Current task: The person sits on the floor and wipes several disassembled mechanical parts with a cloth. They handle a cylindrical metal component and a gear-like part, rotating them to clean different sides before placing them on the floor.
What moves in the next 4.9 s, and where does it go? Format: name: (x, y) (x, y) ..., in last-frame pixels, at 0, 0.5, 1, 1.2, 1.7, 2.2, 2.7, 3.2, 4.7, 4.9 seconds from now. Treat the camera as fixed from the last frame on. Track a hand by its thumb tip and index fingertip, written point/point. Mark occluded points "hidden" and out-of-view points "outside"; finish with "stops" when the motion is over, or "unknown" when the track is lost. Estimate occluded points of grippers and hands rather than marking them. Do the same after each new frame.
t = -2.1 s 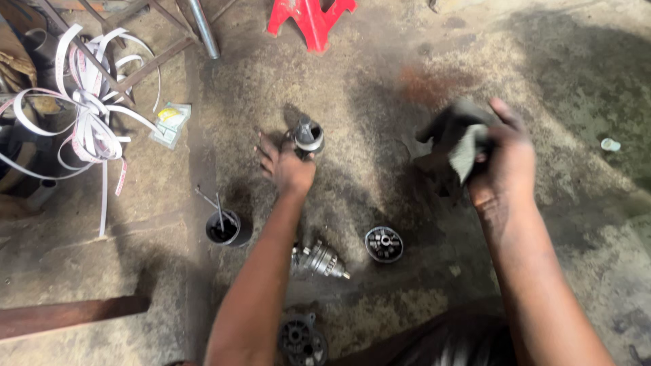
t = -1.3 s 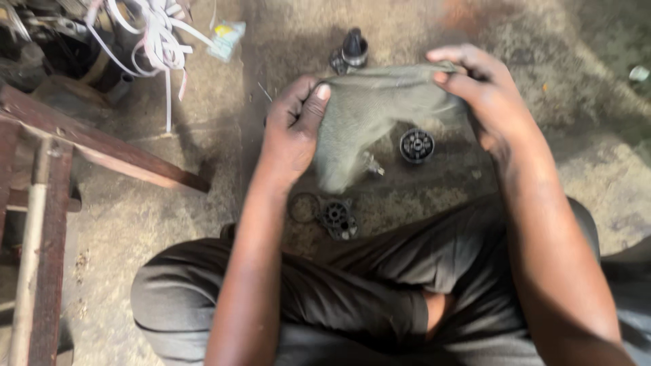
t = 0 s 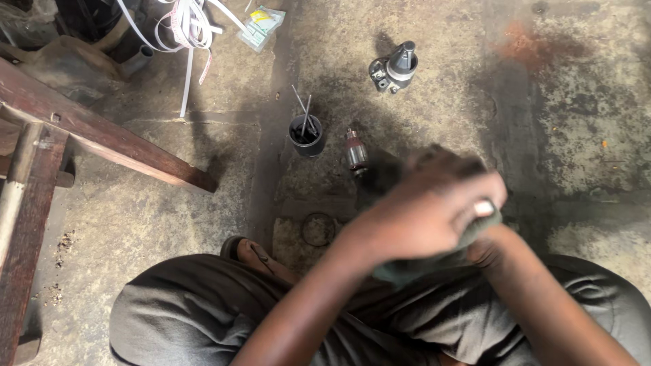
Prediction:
grey-green cloth: (427, 254) (429, 198) (619, 151) (587, 144) (512, 151) (484, 188) (488, 169) (488, 160) (523, 178) (509, 178)
cylindrical motor armature with red windings: (355, 153) (355, 153) (355, 153) (356, 140) (421, 131) (437, 183) (449, 164) (459, 174) (467, 185) (468, 176)
left hand: (477, 216)/(495, 211) (498, 265)/(544, 263) (379, 154)/(352, 147) (372, 158)/(351, 141) (432, 152)/(427, 137) (451, 201)/(451, 206) (453, 188)/(448, 175) (465, 191)/(447, 170) (492, 203)/(479, 191) (469, 197)/(453, 172)
right hand: (434, 181)/(415, 180) (428, 169)/(413, 165) (620, 92)/(604, 71) (597, 105)/(587, 88) (470, 129)/(472, 108) (448, 185)/(450, 163) (450, 177)/(454, 143) (450, 181)/(454, 148) (483, 180)/(475, 142) (468, 180)/(471, 146)

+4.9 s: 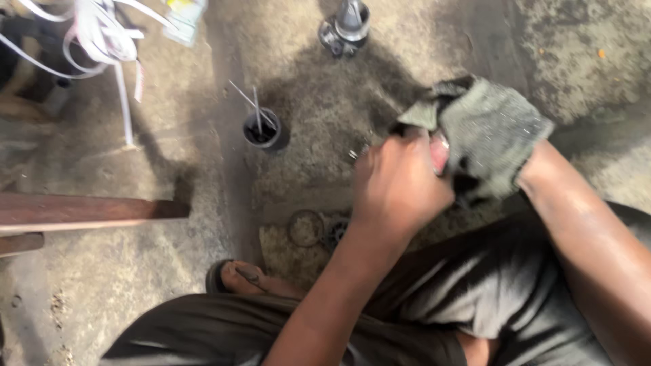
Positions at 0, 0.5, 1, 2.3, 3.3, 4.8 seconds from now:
grey-green cloth: (488, 137) (479, 139) (462, 142) (428, 129) (449, 141) (430, 158)
cylindrical motor armature with red windings: (435, 158) (391, 168) (385, 167) (362, 152) (385, 161) (383, 157)
left hand: (446, 174)/(423, 149) (405, 185)/(404, 155) (399, 188)/(397, 162) (381, 157)/(384, 149) (394, 185)/(393, 172) (378, 169)/(376, 154)
right hand: (443, 151)/(440, 110) (440, 156)/(439, 121) (426, 160)/(426, 129) (401, 128)/(399, 113) (420, 137)/(415, 128) (406, 152)/(406, 146)

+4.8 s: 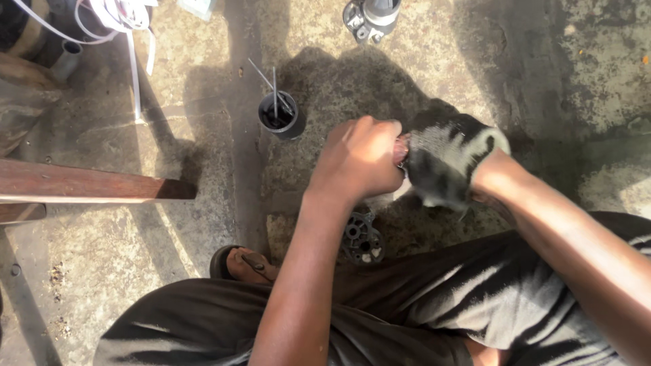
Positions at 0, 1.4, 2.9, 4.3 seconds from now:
grey-green cloth: (448, 155) (457, 139) (464, 145) (448, 136)
cylindrical motor armature with red windings: (400, 150) (392, 154) (414, 144) (401, 143)
left hand: (393, 163)/(393, 147) (401, 181)/(391, 160) (403, 162)/(405, 127) (416, 169)/(407, 155)
right hand: (423, 147)/(423, 140) (413, 144)/(419, 144) (425, 133)/(422, 111) (408, 144)/(397, 127)

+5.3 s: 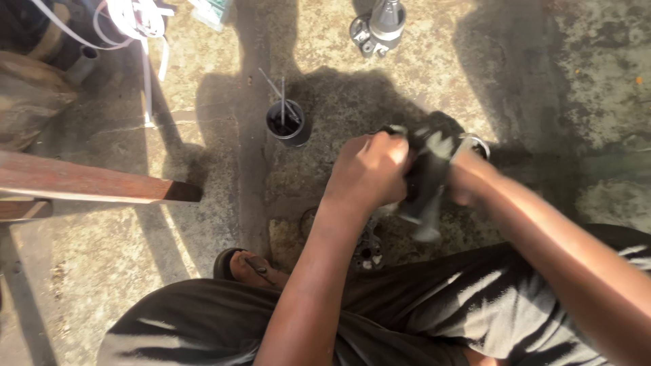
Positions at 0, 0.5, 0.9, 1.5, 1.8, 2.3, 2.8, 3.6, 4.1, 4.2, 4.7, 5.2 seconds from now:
grey-green cloth: (429, 168) (436, 132) (436, 123) (443, 125) (445, 127) (440, 137) (453, 118) (454, 97) (458, 94) (458, 95) (459, 99) (449, 100)
cylindrical motor armature with red windings: (378, 129) (363, 120) (394, 103) (408, 104) (409, 105) (451, 89) (435, 102) (428, 81) (424, 83) (430, 79) (428, 83) (423, 83)
left hand: (401, 175)/(403, 152) (361, 87)/(362, 89) (385, 86)/(401, 75) (379, 69)/(398, 61) (382, 82)/(412, 106) (394, 89)/(384, 107) (401, 113)/(423, 89) (438, 121)/(411, 74) (435, 128)/(419, 85) (433, 129)/(420, 81) (430, 131)/(414, 79) (424, 119)/(423, 91)
right hand: (430, 141)/(419, 151) (411, 117)/(399, 99) (399, 117)/(394, 101) (417, 123)/(411, 110) (420, 136)/(417, 128) (491, 64)/(456, 63) (456, 96)/(441, 97) (444, 97)/(433, 90) (443, 98)/(432, 89) (440, 107)/(429, 93) (451, 107)/(436, 98) (448, 101)/(436, 100)

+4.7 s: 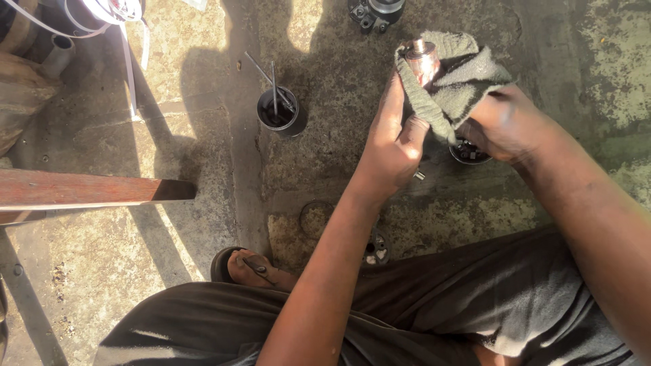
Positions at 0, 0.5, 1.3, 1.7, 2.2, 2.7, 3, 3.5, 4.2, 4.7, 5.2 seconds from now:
grey-green cloth: (458, 81) (447, 83) (447, 95) (443, 93) (461, 89) (448, 96) (461, 87) (434, 117) (493, 68) (493, 69) (526, 29)
cylindrical motor armature with red windings: (423, 65) (417, 65) (432, 64) (416, 73) (438, 72) (428, 78) (436, 69) (461, 102) (483, 82) (446, 91) (362, 82)
left hand: (427, 119)/(407, 62) (421, 106)/(417, 75) (419, 108)/(424, 90) (396, 97)/(407, 87) (444, 109)/(434, 81) (414, 104)/(412, 83) (432, 101)/(431, 88) (407, 96)/(410, 48) (451, 126)/(454, 94) (480, 119)/(430, 87) (356, 71)/(371, 55)
right hand: (449, 92)/(432, 81) (446, 84)/(433, 84) (435, 85)/(434, 75) (438, 98)/(427, 93) (445, 78)/(440, 70) (434, 111)/(428, 93) (453, 72)/(439, 70) (483, 66)/(450, 66) (519, 61)/(480, 58) (515, 52)/(476, 41) outside

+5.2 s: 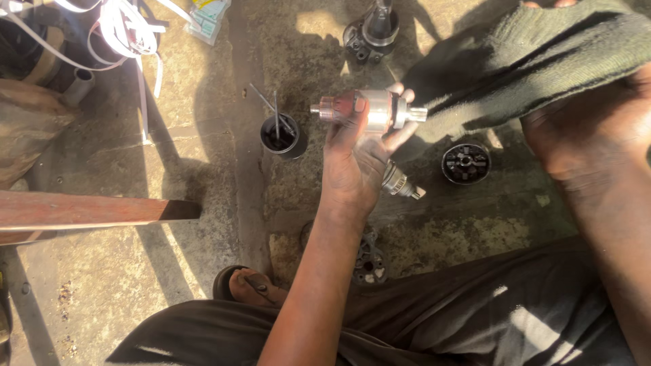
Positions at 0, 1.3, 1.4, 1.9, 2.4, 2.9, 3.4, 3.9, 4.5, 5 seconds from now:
grey-green cloth: (519, 69) (489, 134) (492, 128) (492, 125) (470, 142) (478, 146) (455, 157) (437, 182) (448, 149) (439, 178)
cylindrical motor armature with red windings: (368, 111) (410, 126) (405, 121) (400, 122) (423, 135) (395, 122) (411, 124) (397, 117) (385, 121) (394, 128)
left hand: (364, 101)/(377, 87) (437, 150)/(417, 106) (428, 141)/(409, 101) (418, 139)/(407, 99) (444, 162)/(432, 113) (409, 133)/(402, 97) (429, 136)/(422, 95) (402, 126)/(401, 89) (384, 118)/(391, 96) (378, 115)/(398, 103)
right hand: (632, 33)/(569, 16) (477, 127)/(461, 128) (482, 137)/(468, 121) (457, 126)/(458, 113) (467, 141)/(444, 130) (431, 145)/(436, 119) (448, 131)/(431, 151) (446, 130)/(424, 131) (431, 170)/(423, 133) (438, 129)/(419, 133)

